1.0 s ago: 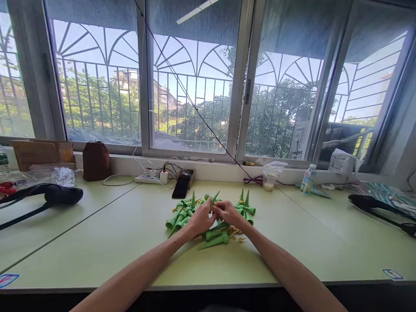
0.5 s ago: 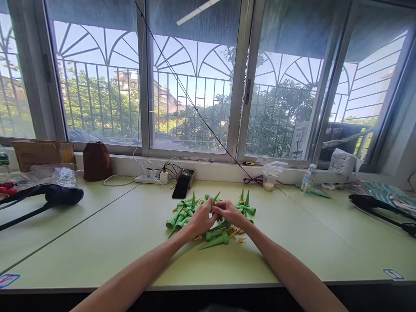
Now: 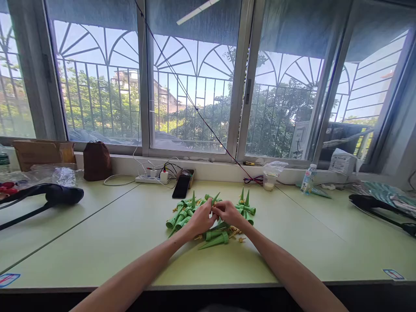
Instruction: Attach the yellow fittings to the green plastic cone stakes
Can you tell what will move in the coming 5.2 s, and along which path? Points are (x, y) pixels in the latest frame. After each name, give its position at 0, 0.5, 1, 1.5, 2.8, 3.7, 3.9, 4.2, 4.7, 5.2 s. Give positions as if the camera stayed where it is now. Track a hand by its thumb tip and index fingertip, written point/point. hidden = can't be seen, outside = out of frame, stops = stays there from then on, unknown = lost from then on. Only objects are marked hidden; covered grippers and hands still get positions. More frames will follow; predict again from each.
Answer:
left hand: (214, 213)/(213, 210) (212, 213)/(213, 208) (213, 210)/(214, 205) (213, 211)/(214, 207) (222, 207)/(220, 206) (220, 209)/(219, 210) stops
right hand: (212, 209)/(215, 216) (210, 209)/(213, 215) (210, 208)/(214, 217) (211, 208)/(215, 218) (217, 198)/(220, 210) stops

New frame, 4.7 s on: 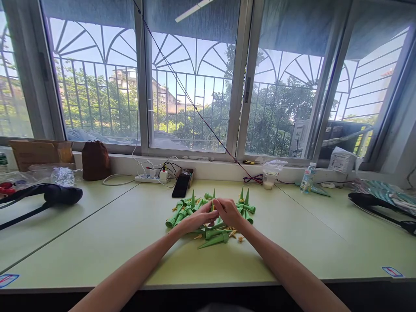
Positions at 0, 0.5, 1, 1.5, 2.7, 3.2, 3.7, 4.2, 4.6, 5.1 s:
left hand: (220, 210)/(220, 210) (221, 210)/(220, 209) (221, 210)/(222, 207) (223, 213)/(223, 205) (215, 216)/(220, 206) (215, 216)/(220, 208) (215, 215)/(220, 208) (218, 214)/(221, 201) (218, 213)/(221, 203) (217, 213)/(219, 207)
right hand: (214, 201)/(218, 212) (216, 199)/(218, 212) (217, 198)/(219, 210) (217, 197)/(219, 209) (216, 200)/(218, 206) stops

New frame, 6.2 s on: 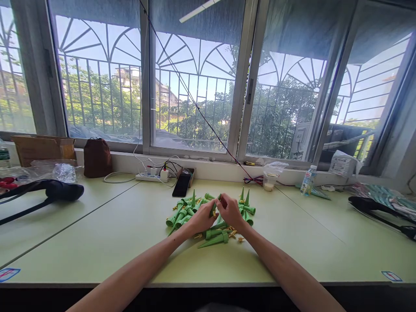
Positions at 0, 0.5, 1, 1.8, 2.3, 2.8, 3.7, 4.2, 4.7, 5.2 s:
left hand: (216, 215)/(221, 205) (216, 215)/(221, 208) (217, 215)/(221, 208) (216, 216)/(220, 210) (216, 217)/(219, 210) (216, 217)/(219, 211) (218, 213)/(219, 210) (218, 210)/(215, 208) (220, 211)/(217, 191) (220, 213)/(221, 197)

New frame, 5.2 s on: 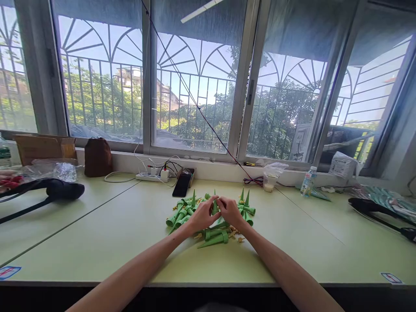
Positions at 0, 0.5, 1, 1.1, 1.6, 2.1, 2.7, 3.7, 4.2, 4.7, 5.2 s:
left hand: (220, 213)/(221, 197) (221, 214)/(220, 200) (220, 211)/(219, 203) (221, 211)/(219, 204) (221, 212)/(219, 205) (221, 215)/(222, 202) (219, 218)/(228, 204) (217, 208)/(220, 193) (216, 206)/(219, 195) (214, 207)/(219, 193) (215, 206)/(218, 191)
right hand: (218, 200)/(219, 208) (221, 198)/(221, 205) (218, 201)/(220, 208) (219, 201)/(220, 208) (223, 194)/(222, 202) (226, 192)/(225, 201) (221, 195)/(219, 193) (221, 189)/(221, 195) (218, 197)/(220, 203) stops

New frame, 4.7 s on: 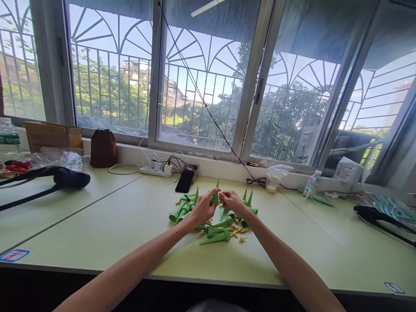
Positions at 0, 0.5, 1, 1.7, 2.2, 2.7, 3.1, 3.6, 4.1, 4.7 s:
green plastic cone stake: (215, 195) (215, 196) (215, 195) (207, 195) (213, 197) (216, 201) stops
small yellow fitting: (201, 233) (201, 233) (201, 233) (201, 233) (201, 233) (201, 233) (201, 233) (201, 231) (199, 229) (222, 198)
left hand: (216, 204)/(221, 191) (216, 204)/(220, 189) (217, 204)/(221, 189) (211, 200)/(213, 189) (212, 202)/(217, 195) (211, 202)/(219, 200) (209, 189)/(213, 189) (209, 192)/(212, 193) (209, 192)/(212, 192) (212, 195)/(211, 197)
right hand: (219, 194)/(222, 202) (219, 195)/(223, 202) (219, 195)/(222, 202) (215, 202)/(217, 208) (216, 208)/(217, 215) (211, 213)/(208, 216) (205, 216)/(203, 218) (199, 234)/(198, 232) (197, 231)/(198, 231) (223, 197)/(221, 199)

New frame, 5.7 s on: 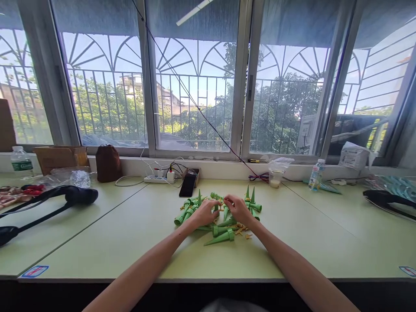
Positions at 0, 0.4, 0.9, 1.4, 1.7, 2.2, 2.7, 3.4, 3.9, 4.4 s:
left hand: (218, 212)/(223, 206) (218, 210)/(224, 204) (219, 206)/(222, 202) (217, 202)/(222, 199) stops

